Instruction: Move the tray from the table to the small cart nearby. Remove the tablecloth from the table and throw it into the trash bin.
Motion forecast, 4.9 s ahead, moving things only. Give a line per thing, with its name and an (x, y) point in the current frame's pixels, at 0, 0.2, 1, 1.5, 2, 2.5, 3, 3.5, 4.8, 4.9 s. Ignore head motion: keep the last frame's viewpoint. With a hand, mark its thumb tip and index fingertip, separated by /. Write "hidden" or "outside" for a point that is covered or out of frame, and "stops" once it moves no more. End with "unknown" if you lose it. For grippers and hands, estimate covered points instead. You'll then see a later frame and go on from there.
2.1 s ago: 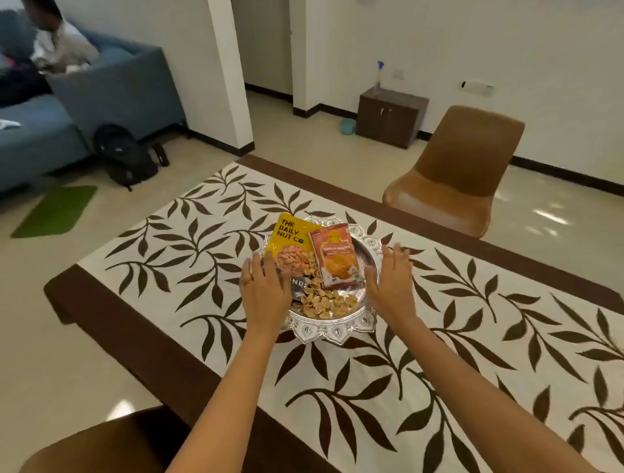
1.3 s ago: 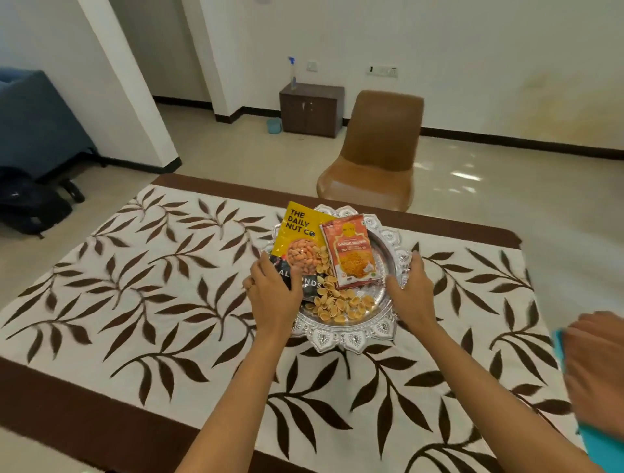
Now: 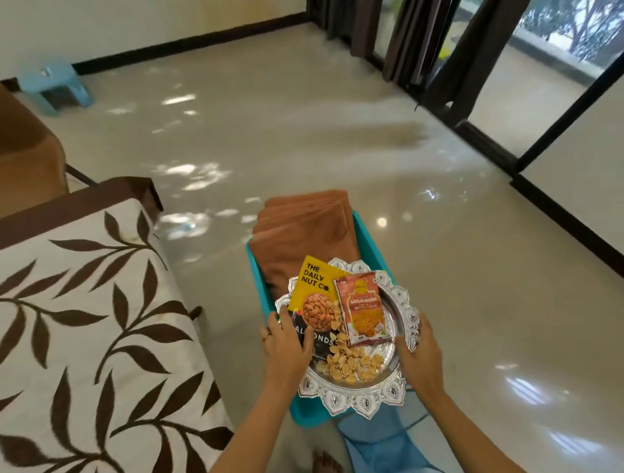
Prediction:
ornate silver tray with snacks: (349, 336) (349, 343) (342, 318) stops
brown and white leaf-print tablecloth: (93, 346) (93, 346) (93, 346) (93, 346) outside outside outside outside outside outside
left hand: (310, 328)/(284, 311) (314, 340)/(287, 323) (157, 363)/(132, 345) outside outside outside outside outside outside outside
right hand: (397, 332)/(407, 311) (394, 337)/(410, 316) (210, 375)/(231, 332) outside outside/(53, 432) outside outside outside outside outside

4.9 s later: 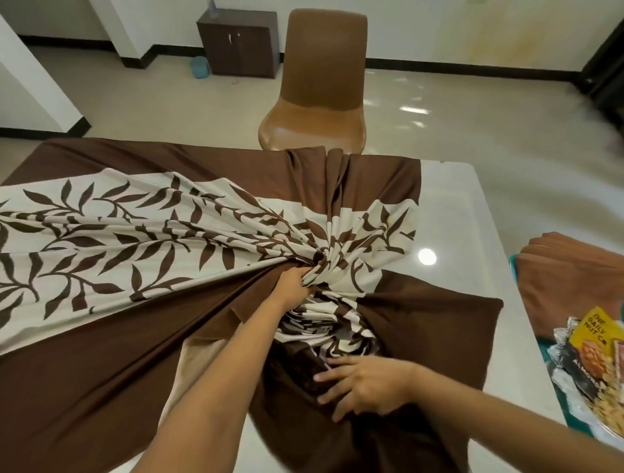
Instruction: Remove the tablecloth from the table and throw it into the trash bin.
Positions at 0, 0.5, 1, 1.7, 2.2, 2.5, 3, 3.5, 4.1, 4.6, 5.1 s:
brown and white leaf-print tablecloth: (258, 273) (230, 267) (194, 291) (181, 276) (221, 271) (230, 268) (240, 275) (233, 284) (269, 289) (309, 271) (312, 274)
left hand: (317, 288)/(321, 276) (300, 298)/(315, 280) (307, 335)/(321, 334) (207, 273)/(162, 297) (316, 271)/(299, 257) (303, 279)/(295, 248) (303, 300)/(313, 272) (283, 302)/(280, 293) (261, 251)/(234, 255) (297, 282)/(298, 264) (297, 298)/(300, 271)
right hand: (352, 405)/(331, 410) (358, 291)/(378, 283) (286, 292)/(327, 247) (301, 295)/(297, 264) (317, 313)/(299, 318) (331, 307)/(314, 296) (323, 269)/(374, 262) (306, 287)/(323, 251) (312, 315)/(295, 285) (320, 310)/(293, 308) (327, 273)/(382, 277)

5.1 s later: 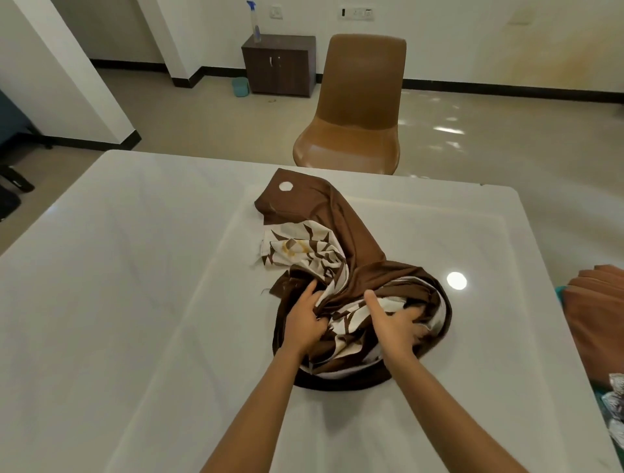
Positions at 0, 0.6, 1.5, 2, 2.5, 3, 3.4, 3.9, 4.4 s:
brown and white leaf-print tablecloth: (343, 293) (331, 298) (349, 316) (367, 336) (425, 372) outside outside outside outside
left hand: (327, 315)/(332, 288) (333, 353)/(347, 331) (330, 329)/(333, 269) (344, 336)/(351, 321) (399, 356)/(408, 335) outside outside outside outside
right hand: (360, 293)/(416, 300) (340, 294)/(381, 265) (368, 331)/(360, 312) (382, 330)/(378, 282) (442, 351)/(445, 337) outside outside outside outside

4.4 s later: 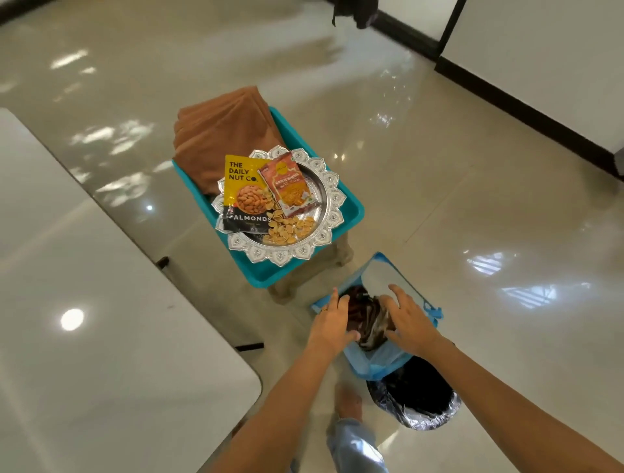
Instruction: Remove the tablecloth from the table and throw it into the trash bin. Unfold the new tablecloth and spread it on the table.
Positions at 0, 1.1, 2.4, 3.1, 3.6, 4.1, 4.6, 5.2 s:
rust-orange tablecloth: (222, 132) (228, 143) (226, 116) outside outside (7, 388) (10, 384) (20, 360)
left hand: (357, 332)/(344, 294) (184, 162)/(164, 145) (161, 154)/(114, 115) unknown
right hand: (388, 331)/(380, 296) (224, 141)/(229, 105) (138, 58)/(119, 24) unknown

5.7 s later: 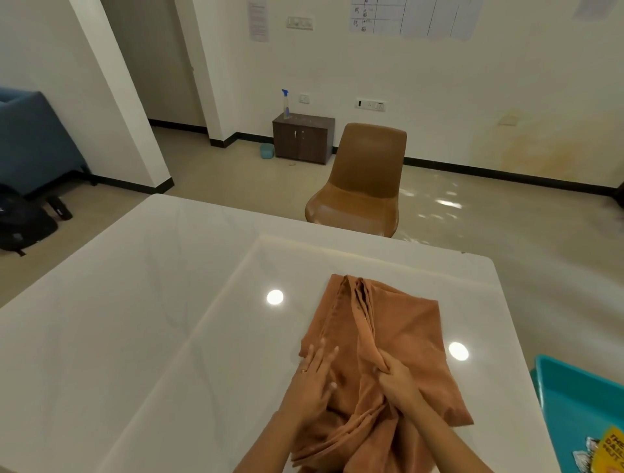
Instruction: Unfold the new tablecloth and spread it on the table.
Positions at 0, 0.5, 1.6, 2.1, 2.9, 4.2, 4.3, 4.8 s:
rust-orange tablecloth: (380, 371) (365, 370) (345, 370) (343, 377) (325, 353) (311, 340) (312, 343) (317, 348)
left hand: (336, 374)/(336, 340) (312, 376)/(303, 344) (301, 328)/(315, 336) (286, 329)/(288, 334) (306, 397)/(271, 358) (286, 364)/(266, 326) (285, 385)/(267, 335) (264, 329)/(253, 336)
right hand: (379, 369)/(368, 350) (427, 342)/(422, 331) (310, 359)/(304, 331) (396, 340)/(389, 343) (341, 419)/(356, 379) (354, 363)/(358, 336) (361, 362)/(361, 348) (360, 313)/(366, 318)

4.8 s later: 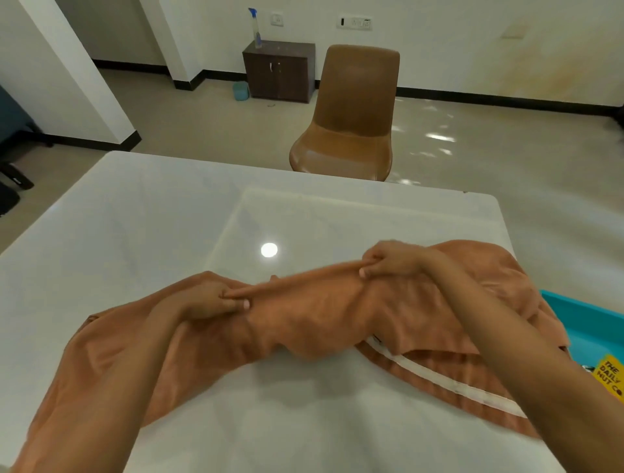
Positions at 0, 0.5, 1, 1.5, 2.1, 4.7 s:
rust-orange tablecloth: (312, 314) (312, 294) (307, 344) (294, 342) (296, 354) (341, 328)
left hand: (251, 300)/(240, 307) (278, 324)/(258, 287) (260, 344)/(257, 359) (228, 308)/(233, 319) (239, 309)/(246, 316) (318, 328)/(320, 330)
right hand: (358, 273)/(365, 277) (357, 326)/(357, 292) (384, 303)/(382, 299) (351, 248)/(340, 242) (318, 374)/(316, 328) (335, 299)/(357, 283)

